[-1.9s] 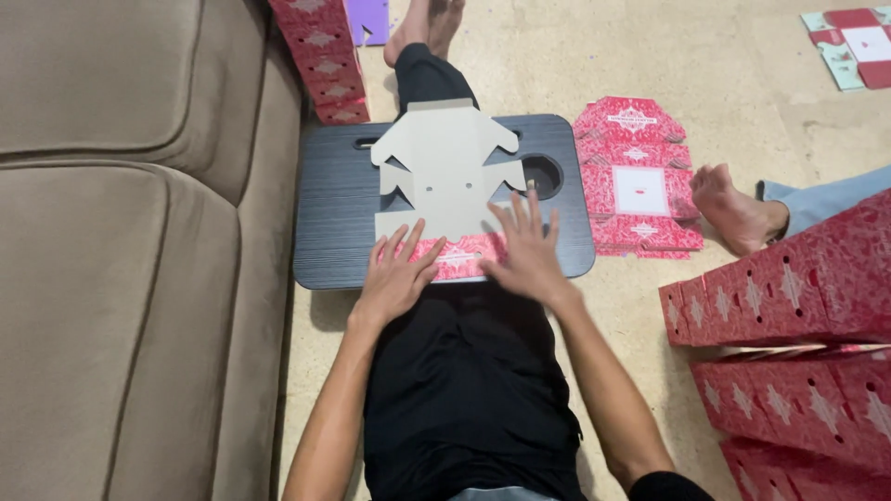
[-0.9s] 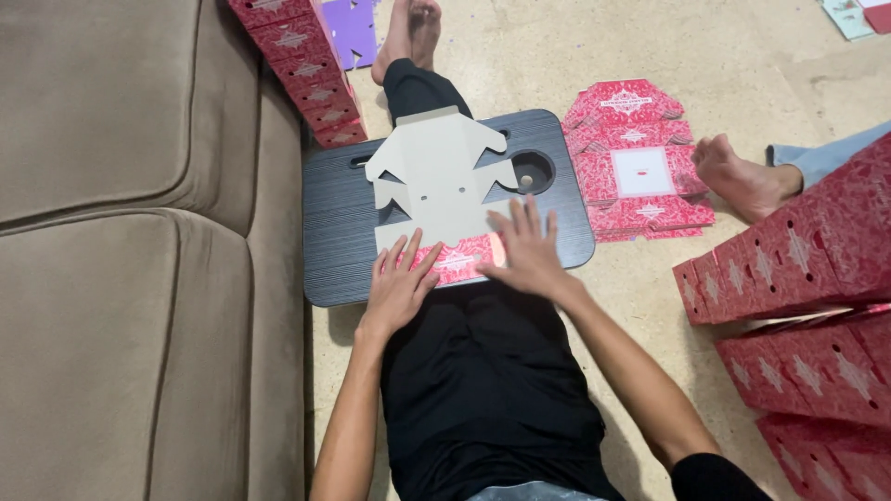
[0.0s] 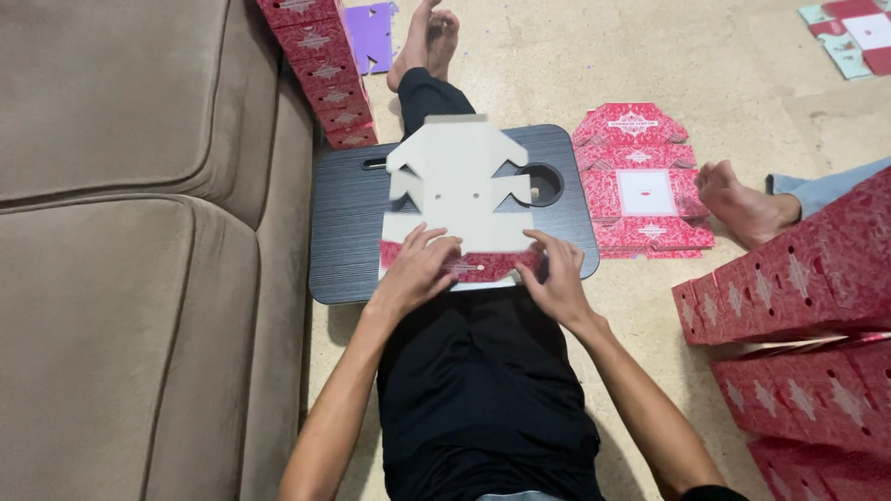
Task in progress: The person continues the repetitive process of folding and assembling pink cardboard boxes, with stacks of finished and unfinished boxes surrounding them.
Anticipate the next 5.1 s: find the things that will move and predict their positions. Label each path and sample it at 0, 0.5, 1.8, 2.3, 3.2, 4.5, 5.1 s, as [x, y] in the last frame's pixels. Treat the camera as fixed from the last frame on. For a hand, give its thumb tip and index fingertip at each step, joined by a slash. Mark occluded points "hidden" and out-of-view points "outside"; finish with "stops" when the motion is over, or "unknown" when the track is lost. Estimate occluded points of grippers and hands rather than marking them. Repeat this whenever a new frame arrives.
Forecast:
pink patterned cardboard box blank with white inside: [457, 205] [485, 202] [482, 212] [480, 213] [491, 222] stops
left hand: [454, 275]/[457, 251] [400, 245]/[412, 240] [389, 252]/[371, 228] [390, 259]/[385, 246] [394, 265]/[387, 253] [389, 265]/[386, 252] [373, 224]/[378, 226]
right hand: [515, 270]/[521, 234] [444, 302]/[439, 264] [407, 272]/[410, 237] [407, 271]/[409, 237] [399, 267]/[414, 220] [413, 252]/[419, 213] [418, 241]/[423, 210]

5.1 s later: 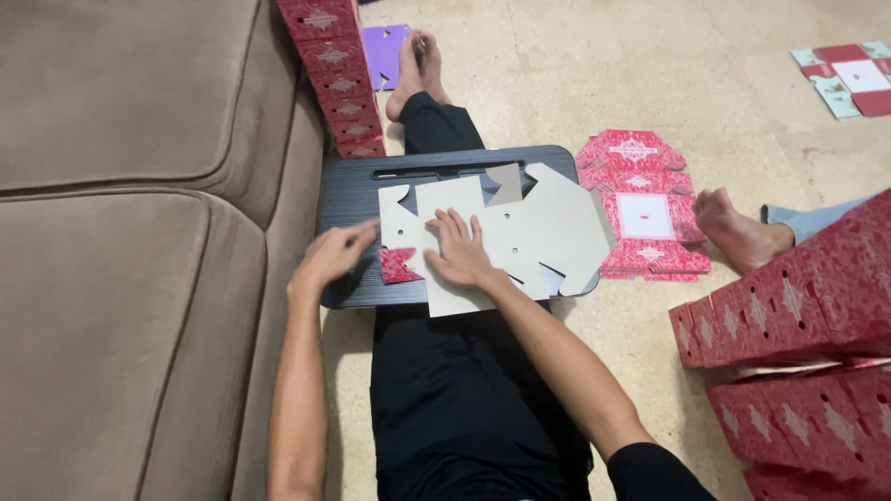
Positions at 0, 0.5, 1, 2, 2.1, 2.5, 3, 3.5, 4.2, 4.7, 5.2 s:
left hand: [376, 233]/[380, 235] [407, 176]/[397, 172] [407, 238]/[406, 232] [402, 256]/[400, 248] [401, 256]/[400, 249] [397, 256]/[397, 243] [391, 257]/[395, 242] [390, 255]/[394, 242] [386, 233]/[369, 208] [450, 332]/[446, 269] [435, 306]/[444, 297]
right hand: [419, 251]/[425, 222] [385, 269]/[415, 214] [406, 278]/[411, 219] [412, 225]/[427, 205] [403, 223]/[430, 204] [411, 222]/[429, 201] [411, 226]/[426, 200] [412, 225]/[426, 192] [494, 300]/[494, 269] [520, 315]/[512, 282] [539, 305]/[519, 291]

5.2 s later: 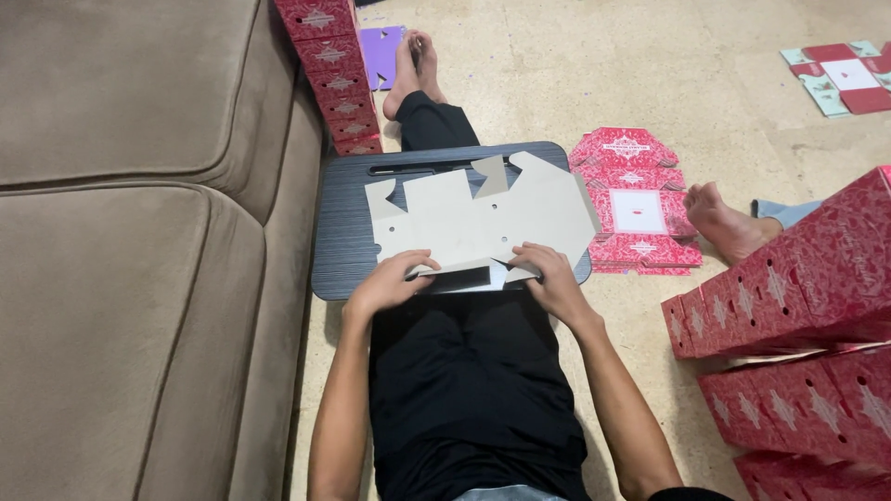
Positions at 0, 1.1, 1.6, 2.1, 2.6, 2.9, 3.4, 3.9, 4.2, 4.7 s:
pink patterned cardboard box blank with white inside: [483, 225] [482, 210] stops
left hand: [430, 279]/[439, 272] [447, 241]/[440, 217] [448, 245]/[446, 228] [449, 244]/[449, 231] [454, 250]/[454, 248] [457, 246]/[455, 248] [457, 250]/[455, 251] [458, 252]/[451, 251] [445, 288]/[410, 216] [399, 268]/[402, 261]
right hand: [530, 280]/[511, 266] [500, 248]/[485, 226] [495, 243]/[478, 211] [472, 243]/[455, 225] [487, 249]/[464, 226] [481, 246]/[454, 231] [471, 245]/[456, 244] [469, 244]/[455, 238] [474, 240]/[461, 232] [472, 243]/[459, 227]

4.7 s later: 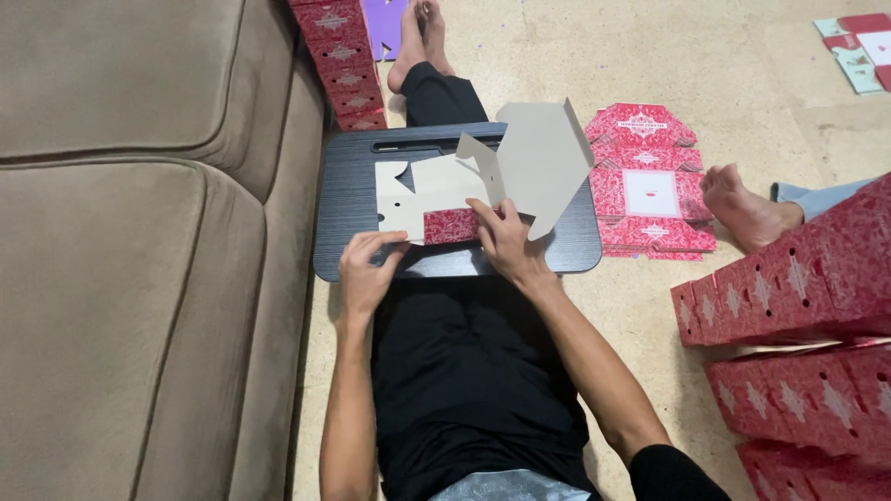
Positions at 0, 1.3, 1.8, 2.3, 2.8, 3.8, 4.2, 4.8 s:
left hand: [405, 246]/[408, 240] [457, 236]/[457, 220] [455, 243]/[452, 221] [427, 227]/[411, 225] [454, 238]/[439, 219] [411, 226]/[400, 224] [442, 232]/[438, 222] [425, 235]/[414, 229]
right hand: [481, 221]/[468, 205] [468, 238]/[458, 220] [467, 234]/[458, 217] [467, 234]/[458, 217] [465, 236]/[457, 218] stops

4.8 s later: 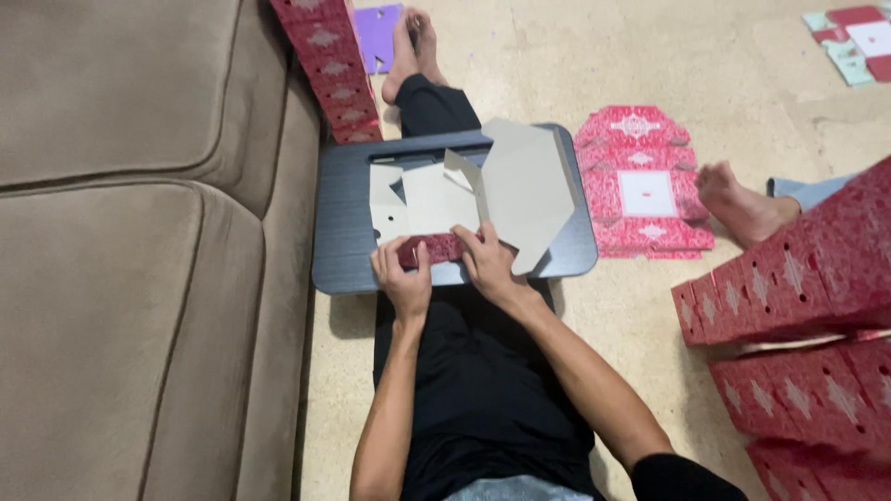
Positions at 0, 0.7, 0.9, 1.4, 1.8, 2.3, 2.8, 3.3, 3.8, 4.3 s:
left hand: [422, 245]/[411, 240] [427, 247]/[414, 246] [423, 248]/[410, 247] [444, 240]/[437, 238] [450, 244]/[441, 233] [449, 242]/[451, 232] [448, 240]/[452, 231] [447, 243]/[450, 232] stops
right hand: [461, 249]/[452, 229] [447, 238]/[459, 235] [447, 235]/[461, 234] [449, 239]/[458, 235] [453, 247]/[456, 242] [456, 245]/[455, 239] [478, 228]/[472, 226] [484, 223]/[479, 222] [457, 230]/[454, 229] [456, 233]/[452, 229]

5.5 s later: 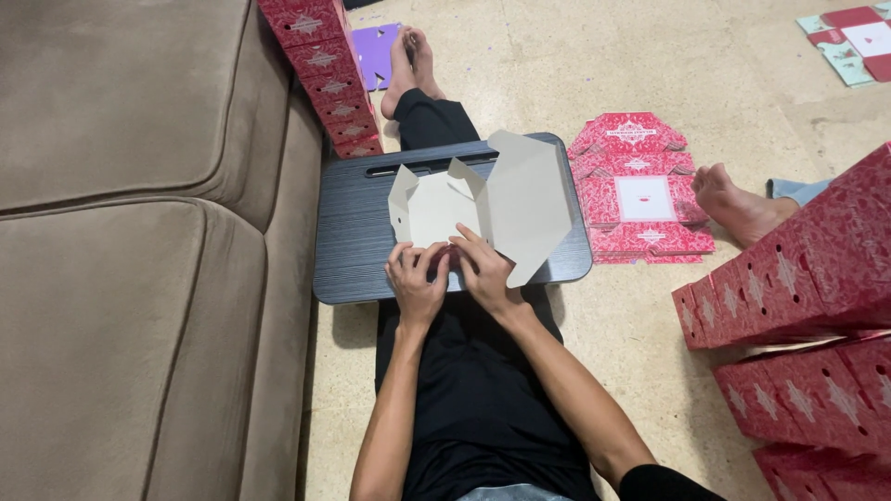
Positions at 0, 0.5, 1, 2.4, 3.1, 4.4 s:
right hand: [458, 249]/[448, 238] [472, 245]/[463, 237] [464, 243]/[459, 235] [459, 249]/[447, 240] [471, 254]/[480, 245] [456, 260]/[453, 255]

